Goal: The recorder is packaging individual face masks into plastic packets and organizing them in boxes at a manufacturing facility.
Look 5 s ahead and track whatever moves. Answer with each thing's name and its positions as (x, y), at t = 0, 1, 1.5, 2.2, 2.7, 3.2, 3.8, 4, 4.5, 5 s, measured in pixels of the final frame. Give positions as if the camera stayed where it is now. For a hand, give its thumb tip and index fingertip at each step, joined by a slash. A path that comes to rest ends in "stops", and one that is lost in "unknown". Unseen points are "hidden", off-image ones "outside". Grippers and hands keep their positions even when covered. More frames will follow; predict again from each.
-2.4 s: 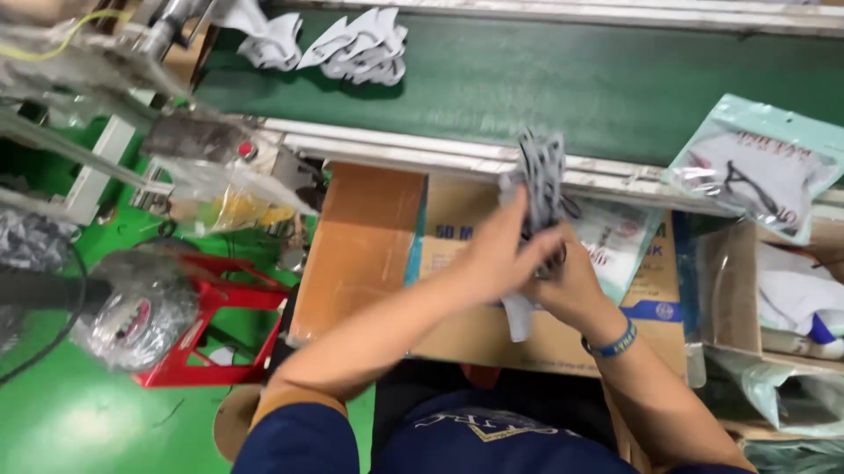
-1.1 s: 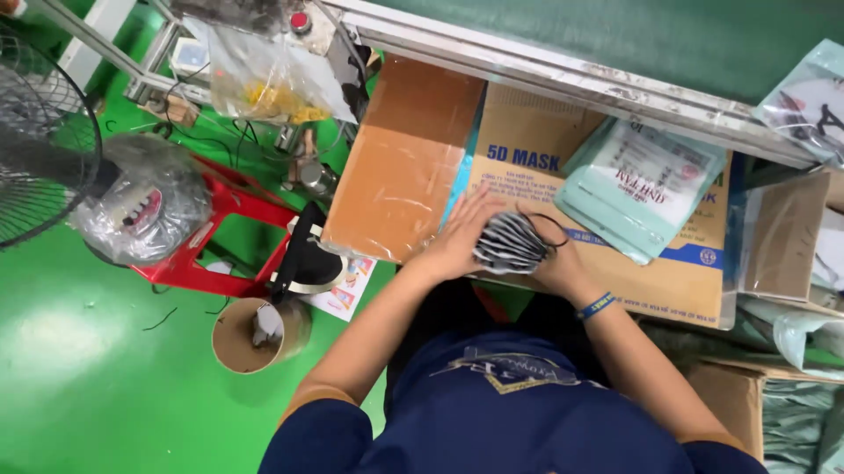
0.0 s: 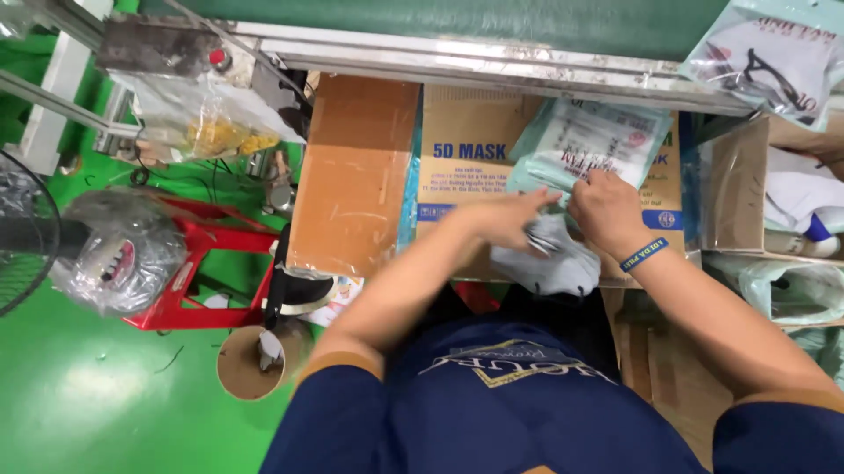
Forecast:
stack of gray face masks: (547, 257) (562, 172) (565, 274) (556, 297) (715, 26) (729, 9) stops
stack of gray face masks: outside outside outside outside outside outside (475, 178) (457, 210) (448, 234) (460, 231)
mint-green plastic mask packet: (593, 151) (600, 170) (565, 267) (559, 285) (708, 16) (732, 9) stops
left hand: (537, 260)/(557, 204) (522, 208)/(535, 194) (532, 265)/(523, 244) (521, 274)/(517, 263) (500, 38)/outside outside (463, 214)/(460, 128) (461, 236)/(433, 144) (455, 258)/(439, 194) (451, 229)/(446, 202)
right hand: (576, 198)/(586, 197) (520, 227)/(522, 182) (549, 262)/(550, 247) (576, 267)/(568, 257) (696, 108)/(708, 86) (580, 98)/(593, 60) (494, 204)/(496, 171) (485, 245)/(486, 174) (459, 255)/(456, 201) (476, 231)/(472, 201)

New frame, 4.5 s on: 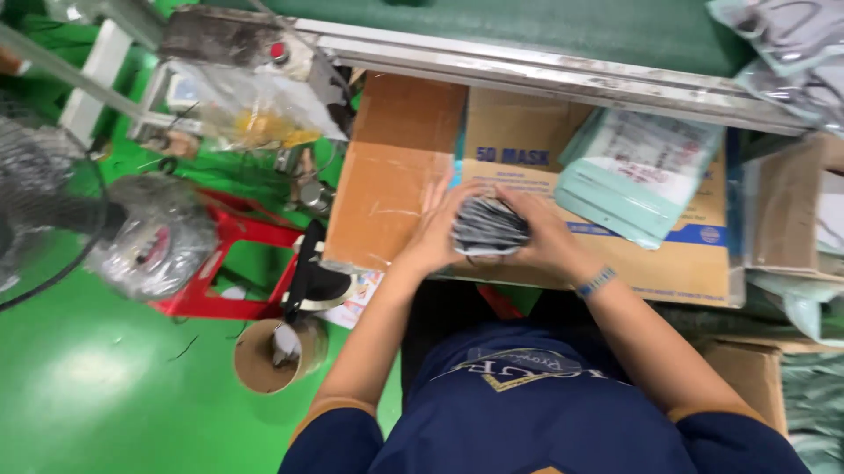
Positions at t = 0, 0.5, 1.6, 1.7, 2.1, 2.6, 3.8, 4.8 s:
stack of gray face masks: (491, 226) (499, 227) (563, 247) (585, 262) (585, 258) (551, 204) (592, 301) hidden
mint-green plastic mask packet: (642, 171) (642, 171) (629, 166) (632, 166) (632, 157) (653, 179) (595, 291) hidden
left hand: (492, 253)/(481, 188) (487, 224)/(484, 198) (546, 247)/(558, 195) (574, 255)/(590, 198) (577, 250)/(591, 208) (539, 206)/(543, 189) (562, 273)/(563, 262) outside
right hand: (496, 250)/(497, 196) (513, 228)/(510, 198) (603, 212)/(610, 209) (604, 206)/(613, 207) (608, 164)/(599, 153) (576, 195)/(581, 163) (574, 266)/(576, 263) unknown

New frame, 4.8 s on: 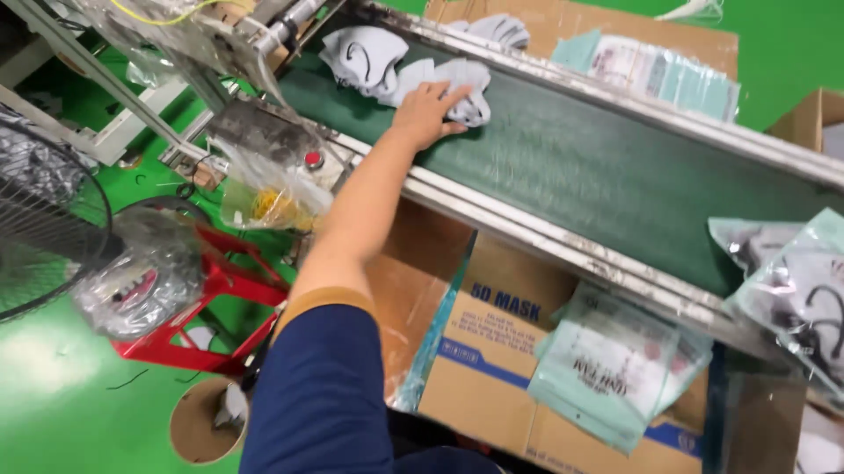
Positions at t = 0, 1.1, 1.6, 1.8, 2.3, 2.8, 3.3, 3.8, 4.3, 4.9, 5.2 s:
stack of gray face masks: (448, 90) (526, 467) (500, 428) (528, 440) outside outside outside (584, 455) outside outside outside
mint-green plastic mask packet: (607, 369) (607, 369) (607, 369) (607, 369) (607, 369) (627, 389) (654, 400) (625, 412) outside outside outside
left hand: (460, 129)/(469, 83) (491, 436)/(501, 353) (480, 426)/(475, 367) (484, 473)/(486, 388) (508, 473)/(550, 413) outside (544, 444)/(565, 425) (541, 415)/(553, 395) outside outside outside

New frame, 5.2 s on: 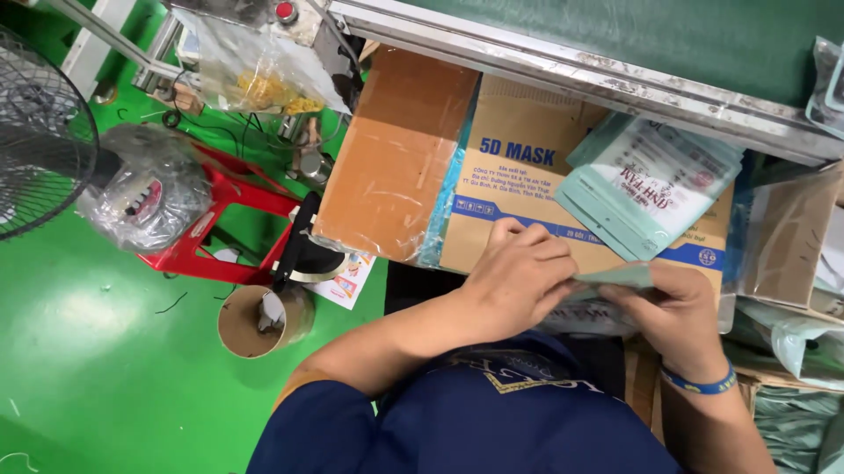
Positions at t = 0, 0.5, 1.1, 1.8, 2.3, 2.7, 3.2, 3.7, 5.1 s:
stack of gray face masks: (587, 316) (593, 315) (599, 340) (565, 304) (577, 292) (589, 285) (591, 282) hidden outside
stack of gray face masks: outside outside outside outside outside outside outside outside (525, 230)
mint-green plastic mask packet: (596, 300) (599, 299) (610, 329) (570, 293) (582, 274) (607, 259) (601, 261) hidden outside
left hand: (576, 294)/(571, 273) (577, 295)/(572, 278) (547, 300)/(541, 292) (550, 282)/(544, 271) (542, 259)/(541, 243) (531, 259)/(514, 248) (565, 255)/(547, 240) (528, 3)/outside (505, 246)/(504, 200)
right hand: (607, 295)/(604, 281) (615, 302)/(603, 286) (673, 305)/(662, 283) (587, 279)/(583, 268) (619, 257)/(621, 251) (664, 254)/(666, 244) (640, 262)/(634, 244) unknown

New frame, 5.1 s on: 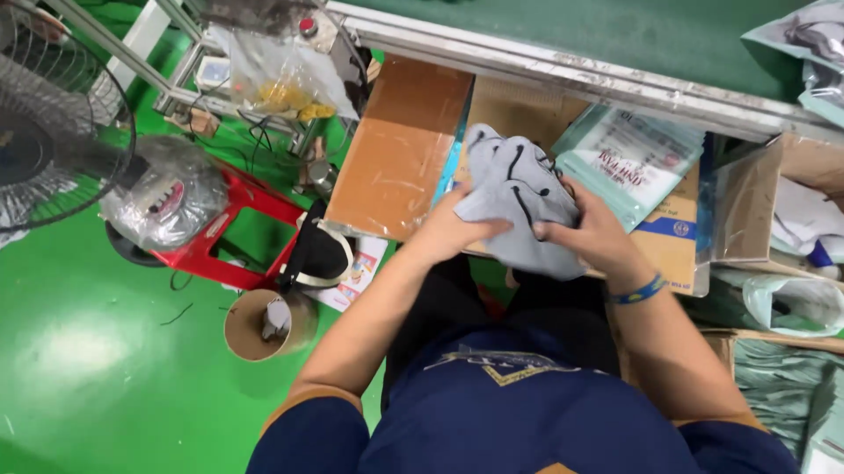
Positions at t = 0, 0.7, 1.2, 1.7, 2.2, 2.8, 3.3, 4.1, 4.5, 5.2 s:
stack of gray face masks: (521, 204) (495, 210) (498, 227) (550, 198) (556, 242) (571, 272) (570, 271) (582, 218) (579, 290) (565, 276)
mint-green plastic mask packet: (633, 161) (633, 161) (633, 161) (633, 161) (634, 166) (633, 168) (628, 180) (577, 227) (581, 285) (559, 279)
left hand: (502, 230)/(500, 191) (486, 240)/(484, 183) (489, 252)/(492, 196) (502, 268)/(507, 186) (528, 254)/(555, 205) (572, 278)/(588, 245) (571, 275)/(588, 241) (550, 242)/(567, 228) (563, 281)/(560, 268) (538, 262)/(527, 252)
right hand: (537, 231)/(536, 186) (495, 248)/(505, 191) (497, 250)/(507, 199) (519, 258)/(521, 235) (596, 217)/(602, 208) (601, 213)/(602, 188) (608, 181)/(597, 175) (534, 276)/(528, 232) (589, 281)/(583, 260) (593, 257)/(587, 246)

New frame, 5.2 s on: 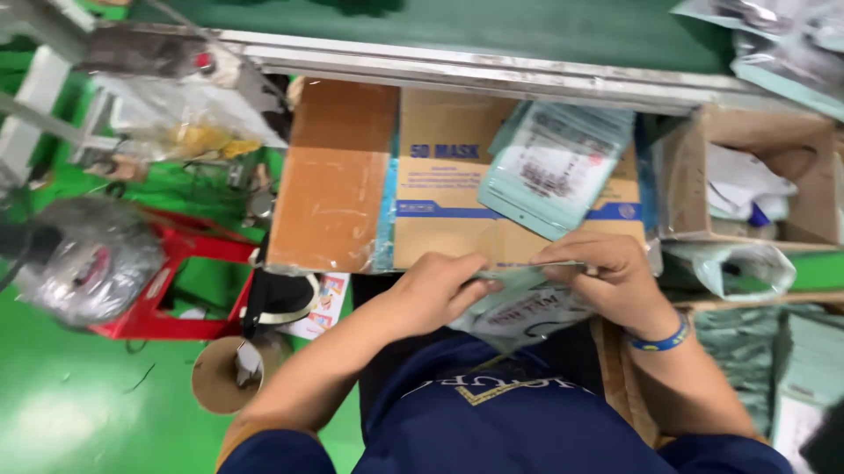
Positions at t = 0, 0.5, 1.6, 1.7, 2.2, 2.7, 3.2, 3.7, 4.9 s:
stack of gray face masks: (521, 311) (806, 32) (806, 32) hidden hidden hidden hidden hidden hidden
stack of gray face masks: hidden outside (521, 186) (510, 209) (471, 210) (507, 221) (465, 235) (534, 275) (557, 212)
mint-green plastic mask packet: (521, 303) (804, 47) stops
mint-green plastic mask packet: (551, 167) (551, 167) (551, 167) (551, 167) (551, 167) (551, 167) (587, 165) (587, 162) (604, 225)
left hand: (498, 285)/(487, 276) (486, 42)/outside (486, 219)/(478, 116) (487, 241)/(496, 160) (461, 246)/(453, 178) (472, 237)/(470, 192) (467, 242)/(477, 211) (533, 275)/(550, 253) (522, 230)/(538, 212)

